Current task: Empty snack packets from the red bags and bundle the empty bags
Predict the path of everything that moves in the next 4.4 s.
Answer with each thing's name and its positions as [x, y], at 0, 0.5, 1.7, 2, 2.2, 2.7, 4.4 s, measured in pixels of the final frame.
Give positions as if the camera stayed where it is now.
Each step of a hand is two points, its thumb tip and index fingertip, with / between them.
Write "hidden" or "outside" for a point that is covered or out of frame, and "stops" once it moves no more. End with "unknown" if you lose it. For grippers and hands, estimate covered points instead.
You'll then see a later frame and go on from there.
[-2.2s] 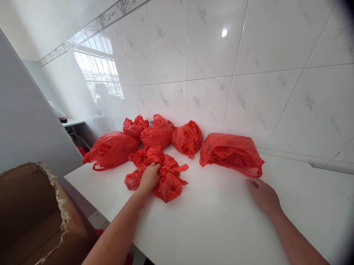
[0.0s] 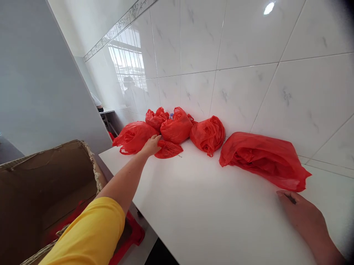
small crumpled red plastic bag: [168, 149] [151, 146] hidden hidden hidden hidden hidden
left hand: [159, 148]/[161, 137] [142, 143]/[145, 139] unknown
right hand: [280, 193]/[280, 196] [282, 193]/[281, 195] [279, 194]/[277, 196] [277, 193]/[274, 194] [251, 182]/[250, 169] [246, 168]/[255, 153] [248, 192]/[253, 195]

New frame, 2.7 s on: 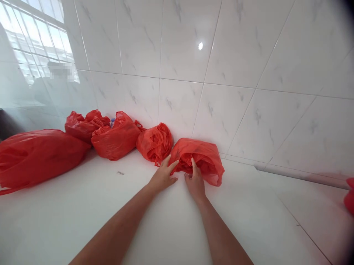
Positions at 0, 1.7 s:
large open red plastic bag: [197, 160] [195, 172]
left hand: [175, 178]/[179, 162] [205, 174]/[211, 159]
right hand: [188, 174]/[193, 159] [189, 200]/[192, 203]

